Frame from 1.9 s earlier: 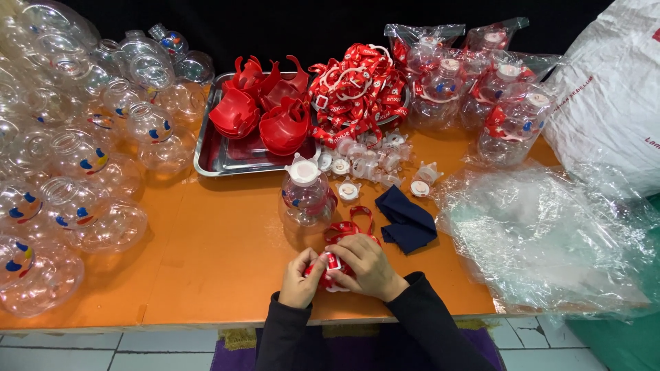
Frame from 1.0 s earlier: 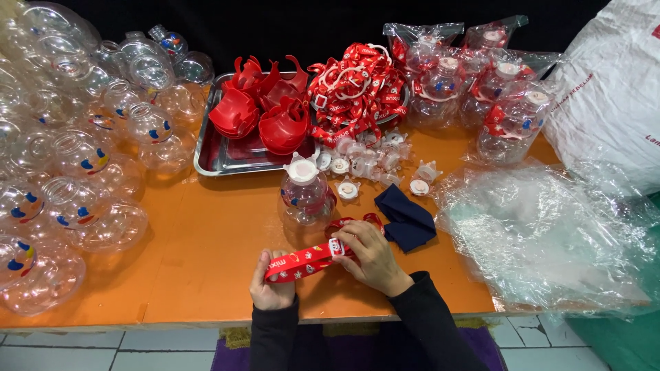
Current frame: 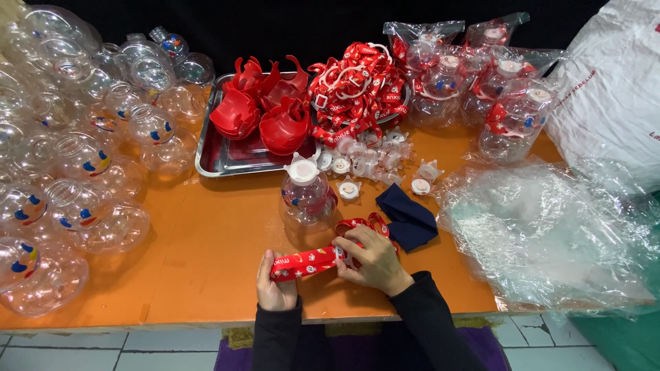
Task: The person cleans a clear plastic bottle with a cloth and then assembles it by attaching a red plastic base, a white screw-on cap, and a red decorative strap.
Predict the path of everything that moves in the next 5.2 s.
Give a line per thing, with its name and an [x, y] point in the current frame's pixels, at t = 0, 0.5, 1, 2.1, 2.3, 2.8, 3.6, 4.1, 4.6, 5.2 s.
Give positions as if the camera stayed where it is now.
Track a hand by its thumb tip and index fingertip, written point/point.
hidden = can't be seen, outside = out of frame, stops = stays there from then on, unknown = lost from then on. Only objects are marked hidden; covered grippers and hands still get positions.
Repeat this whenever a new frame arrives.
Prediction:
clear plastic bottle with white cap and red base: [307, 197] [307, 197] [307, 197] [307, 197] [307, 197] [307, 197] [307, 197] [307, 197] [314, 210] [324, 222]
red printed strap with white ring: [325, 257] [336, 256] [336, 264] [333, 216] [332, 218] [338, 230] [340, 243] [416, 158] [349, 122] [312, 156]
left hand: [267, 254]/[276, 264] [302, 258]/[288, 245] [338, 270]/[336, 231] [235, 230]/[240, 208] [244, 237]/[242, 216] [279, 248]/[270, 227] [264, 248]/[262, 246] [313, 229]/[264, 182] [332, 225]/[288, 197] [315, 228]/[269, 187]
right hand: [335, 258]/[338, 243] [338, 261]/[341, 227] [322, 276]/[325, 240] [427, 194]/[418, 172] [421, 206]/[411, 184] [401, 208]/[395, 191] [398, 242]/[393, 220] [405, 117]/[428, 93] [344, 90]/[365, 69] [316, 143]/[320, 111]

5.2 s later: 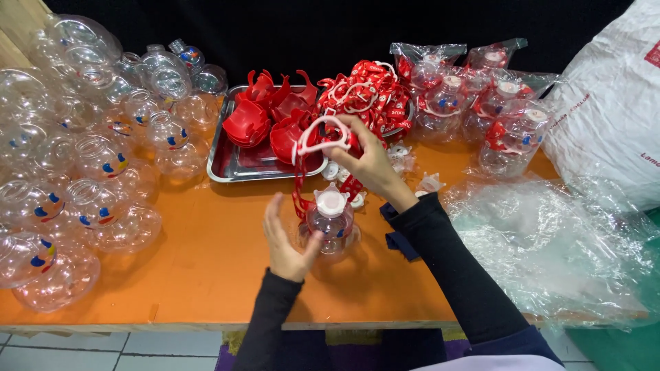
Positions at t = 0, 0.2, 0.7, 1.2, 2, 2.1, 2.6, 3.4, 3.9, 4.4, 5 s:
red printed strap with white ring: [322, 165] [316, 181] [322, 202] [325, 209] [329, 228] stops
left hand: [322, 234]/[280, 193] [322, 211]/[288, 154] [308, 203]/[303, 180] [305, 212]/[307, 201] [314, 230]/[315, 218] [307, 237]/[304, 210] [318, 199]/[306, 221] [315, 203]/[307, 225] [306, 202]/[312, 222] [298, 216]/[299, 235] [298, 222]/[298, 241]
right hand: [327, 153]/[331, 124] [323, 180]/[321, 145] [347, 191]/[344, 154] [355, 201]/[356, 191] [357, 224]/[356, 218] [363, 226]/[360, 219] [354, 200]/[357, 223] [350, 199]/[352, 211] [350, 192]/[351, 214] [349, 203]/[351, 216] [351, 208]/[351, 215]

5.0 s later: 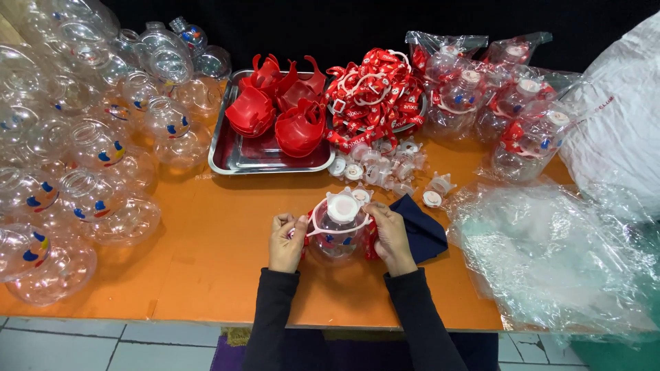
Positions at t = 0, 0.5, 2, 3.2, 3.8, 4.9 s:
clear plastic bottle with white cap and red base: [339, 231] [340, 231] [335, 233] [338, 238] [339, 236] [342, 244]
red printed strap with white ring: [337, 230] [336, 230] [338, 231] [338, 231] [341, 230] [334, 243]
left hand: [304, 219]/[303, 238] [305, 222]/[309, 238] [319, 201]/[311, 219] [324, 201]/[316, 215] [323, 196]/[321, 215] [311, 227]/[309, 246]
right hand: [360, 207]/[360, 214] [358, 203]/[356, 214] [356, 217]/[361, 235] [354, 201]/[361, 219] [353, 200]/[358, 217] [362, 225]/[358, 232]

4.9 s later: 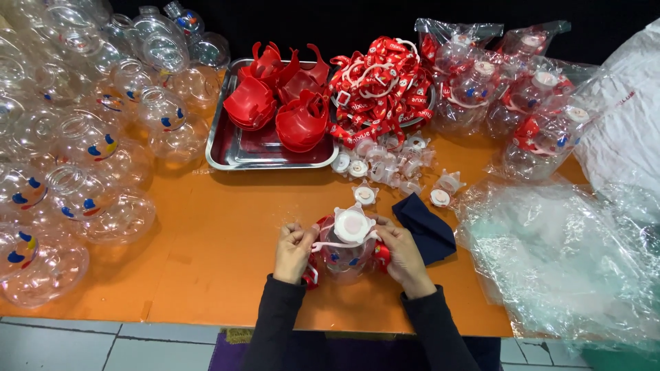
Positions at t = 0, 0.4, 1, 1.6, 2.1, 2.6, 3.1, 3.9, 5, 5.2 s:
red printed strap with white ring: [339, 245] [339, 250] [333, 250] [327, 241] [335, 250] [351, 254] [337, 244] [331, 251] [386, 241] [389, 243]
left hand: [315, 227]/[312, 247] [316, 234]/[310, 254] [316, 237]/[310, 262] [364, 266]/[335, 238] [355, 271]/[334, 250] [353, 264]/[328, 252] [349, 267]/[350, 248] [335, 283]/[343, 263] [370, 270]/[339, 214] [368, 271]/[337, 214]
right hand: [369, 228]/[365, 236] [368, 229]/[365, 238] [369, 231]/[360, 242] [383, 225]/[370, 210] [366, 265]/[375, 239] [373, 281]/[383, 262] [365, 271]/[372, 249] [367, 287]/[362, 265] [416, 237]/[405, 230] [414, 237]/[403, 231]

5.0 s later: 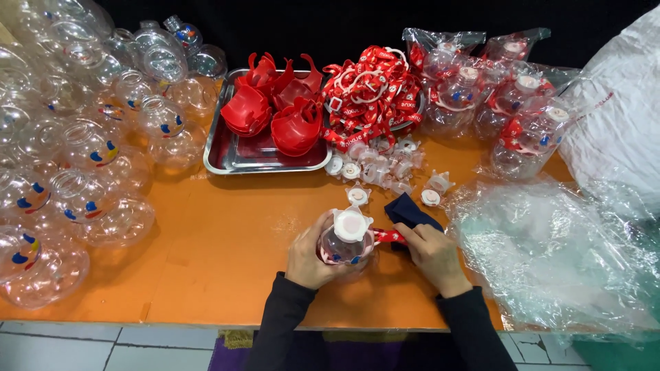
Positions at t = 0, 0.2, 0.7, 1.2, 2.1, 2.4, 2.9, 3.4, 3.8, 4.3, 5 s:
red printed strap with white ring: [379, 238] [383, 240] [381, 258] [384, 264] [320, 252] [316, 260] [318, 263] [306, 254] [313, 251] [299, 247] [291, 247]
left hand: [363, 265]/[332, 211] [362, 266]/[330, 212] [364, 271]/[329, 212] [365, 266]/[334, 211] [330, 264]/[313, 214] [318, 267]/[311, 255] [322, 261]/[316, 277] [305, 253]/[291, 266] [303, 256]/[303, 247] [288, 262]/[279, 237] [279, 262]/[276, 246]
right hand: [408, 233]/[397, 227] [406, 233]/[395, 228] [386, 226]/[367, 230] [375, 239]/[392, 260] [336, 263]/[364, 219] [338, 258]/[362, 217] [339, 261]/[359, 218] [341, 269]/[361, 221] [343, 264]/[365, 216] [342, 271]/[378, 232] [303, 250]/[293, 237]

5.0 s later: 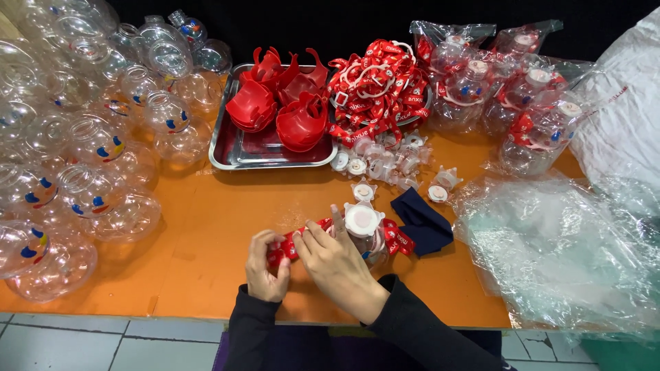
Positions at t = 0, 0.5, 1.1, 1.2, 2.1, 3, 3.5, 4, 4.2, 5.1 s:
clear plastic bottle with white cap and red base: [362, 238] [365, 236] [364, 237] [362, 236] [358, 237] [416, 218] [378, 230] [368, 220] [358, 214] [303, 191]
red printed strap with white ring: [298, 242] [298, 242] [299, 242] [294, 244] [304, 241] [340, 214] [320, 206] [314, 206] [313, 207] [267, 193]
left hand: [286, 257]/[282, 241] [284, 236]/[279, 254] [280, 239]/[278, 254] [280, 237]/[277, 255] [272, 232]/[268, 223] [284, 221]/[285, 207] [277, 176]/[280, 170] [292, 209]/[281, 180] [303, 220]/[285, 187] [311, 229]/[277, 187]
right hand: [310, 246]/[300, 232] [317, 253]/[310, 228] [316, 250]/[314, 231] [323, 253]/[299, 230] [347, 273]/[381, 217] [458, 223]/[420, 207] [372, 256]/[401, 208] [357, 240]/[400, 207] [339, 254]/[384, 202] [482, 245]/[497, 233]

